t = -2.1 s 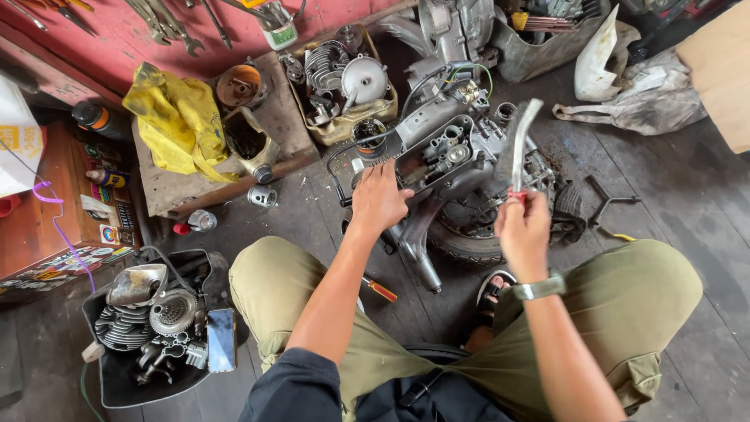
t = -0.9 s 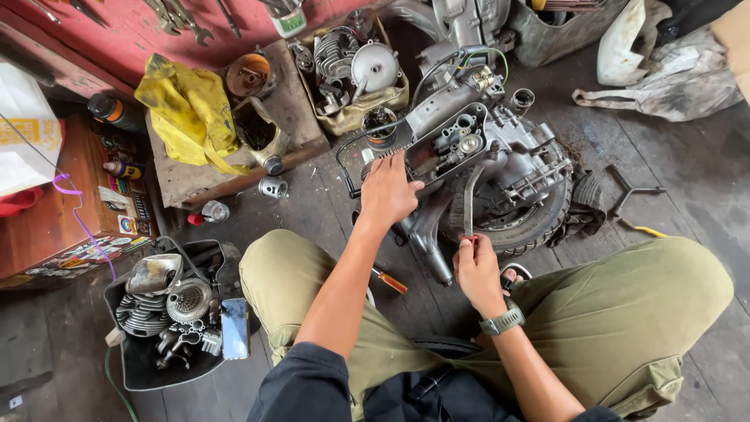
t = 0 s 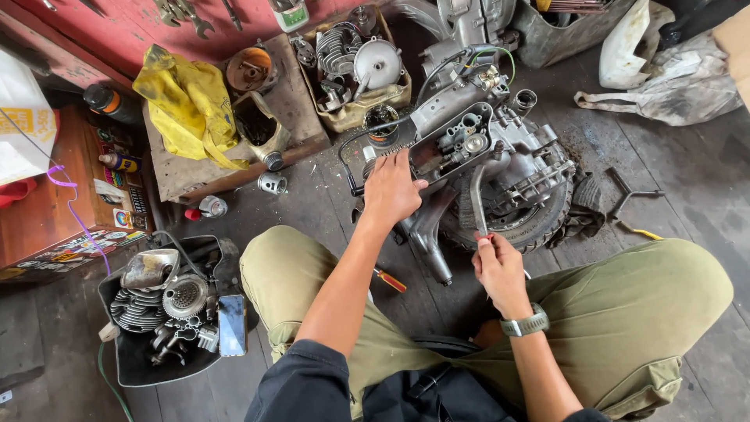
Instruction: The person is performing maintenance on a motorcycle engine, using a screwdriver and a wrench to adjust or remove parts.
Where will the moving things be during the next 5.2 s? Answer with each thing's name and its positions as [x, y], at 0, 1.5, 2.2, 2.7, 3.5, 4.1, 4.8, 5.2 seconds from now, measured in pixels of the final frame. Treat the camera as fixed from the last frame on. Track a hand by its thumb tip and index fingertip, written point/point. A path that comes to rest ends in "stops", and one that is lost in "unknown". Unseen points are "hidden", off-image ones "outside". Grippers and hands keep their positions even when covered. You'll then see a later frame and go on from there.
wire brush with red handle: [478, 211] [491, 177] [480, 181] [478, 180] [478, 180] [503, 187] [519, 178] [512, 174]
right hand: [485, 240]/[475, 235] [460, 194]/[458, 195] [451, 203]/[448, 205] [450, 201]/[450, 205] [450, 196]/[447, 197] [468, 203]/[460, 206] [484, 195]/[481, 198] [485, 193]/[483, 193]

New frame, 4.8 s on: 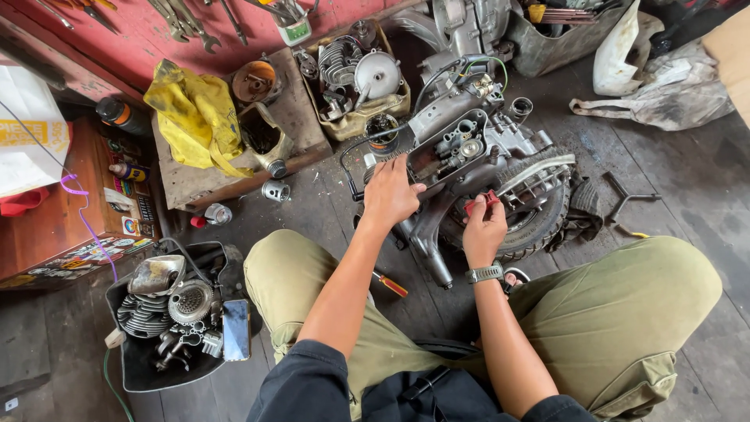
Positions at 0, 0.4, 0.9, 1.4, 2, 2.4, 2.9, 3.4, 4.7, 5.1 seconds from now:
wire brush with red handle: [516, 181] [508, 177] [494, 177] [483, 181] [498, 168] [519, 175] [495, 173] [501, 173] [498, 174] [515, 169]
right hand: [482, 197]/[479, 201] [483, 196]/[481, 196] [468, 197]/[465, 201] [454, 201]/[454, 209] [478, 188]/[483, 200] [492, 192]/[495, 196] [470, 195]/[474, 199] [475, 195]/[478, 200] [472, 194]/[475, 198] [487, 186]/[490, 193]

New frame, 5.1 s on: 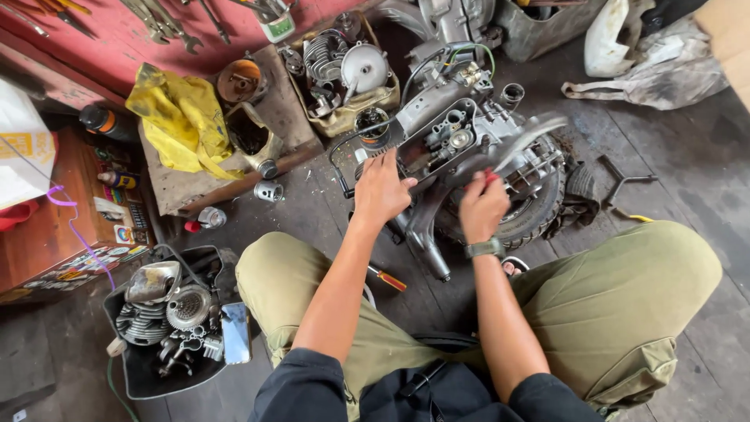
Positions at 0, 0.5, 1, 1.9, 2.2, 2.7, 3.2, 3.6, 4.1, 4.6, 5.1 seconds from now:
wire brush with red handle: [507, 155] [485, 161] [499, 167] [520, 159] [518, 159] [519, 150] [512, 145] [521, 156] [490, 157] [546, 151] [513, 141]
right hand: [480, 174]/[483, 181] [459, 184]/[461, 193] [471, 187]/[472, 193] [489, 178]/[492, 181] [488, 178]/[491, 184] [490, 172]/[492, 181] [488, 167]/[491, 174] [490, 178]/[489, 182] [465, 181]/[469, 188] [514, 173]/[510, 181] [492, 167]/[496, 175]

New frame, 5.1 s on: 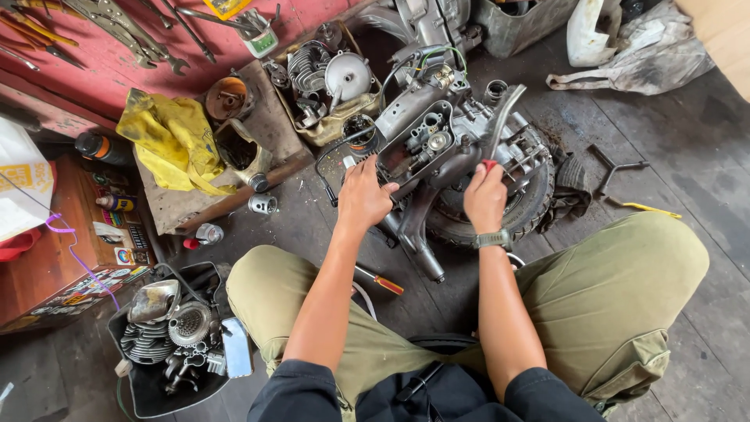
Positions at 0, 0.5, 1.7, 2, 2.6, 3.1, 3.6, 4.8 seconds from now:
wire brush with red handle: [493, 138] [493, 137] [504, 128] [508, 131] [490, 133] [501, 129] [492, 135] [494, 133]
right hand: [475, 166]/[480, 174] [480, 164]/[485, 171] [495, 161]/[501, 168] [492, 161]/[498, 168] [478, 167]/[487, 173] [489, 159]/[496, 165] [479, 164]/[482, 172] [479, 163]/[485, 169]

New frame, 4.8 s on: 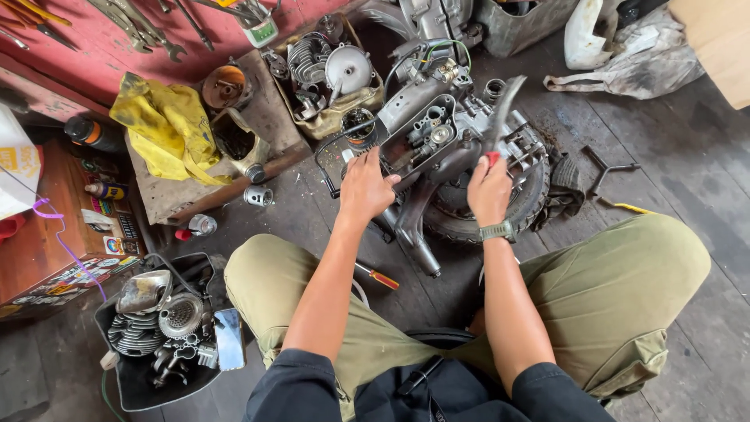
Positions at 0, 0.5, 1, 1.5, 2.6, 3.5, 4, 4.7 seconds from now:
wire brush with red handle: [496, 129] [494, 131] [490, 128] [504, 129] [491, 134] [509, 150] [480, 158] [467, 170]
right hand: [480, 159]/[486, 165] [480, 160]/[484, 167] [475, 158]/[482, 166] [492, 160]/[495, 167] [477, 164]/[481, 171] [482, 174]/[475, 176] [458, 186]/[459, 190] [449, 203]/[451, 206]

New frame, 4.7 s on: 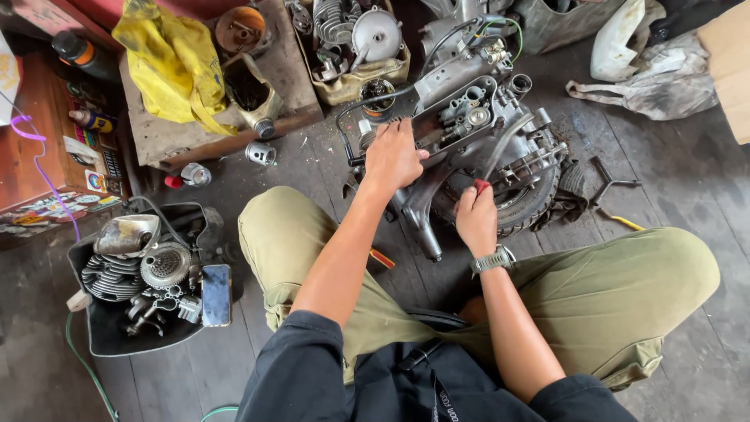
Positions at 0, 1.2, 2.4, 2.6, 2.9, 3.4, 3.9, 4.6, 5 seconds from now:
wire brush with red handle: [493, 159] [465, 196] [460, 208] [477, 196] [468, 196] [462, 199] [459, 202] [455, 201] [459, 218]
right hand: [469, 190]/[469, 193] [471, 226]/[483, 227] [470, 240]/[482, 236] [486, 227]/[499, 223] [478, 221]/[489, 221] [470, 230]/[483, 226] [471, 232]/[481, 227] [470, 228]/[482, 221] [470, 242]/[482, 239]

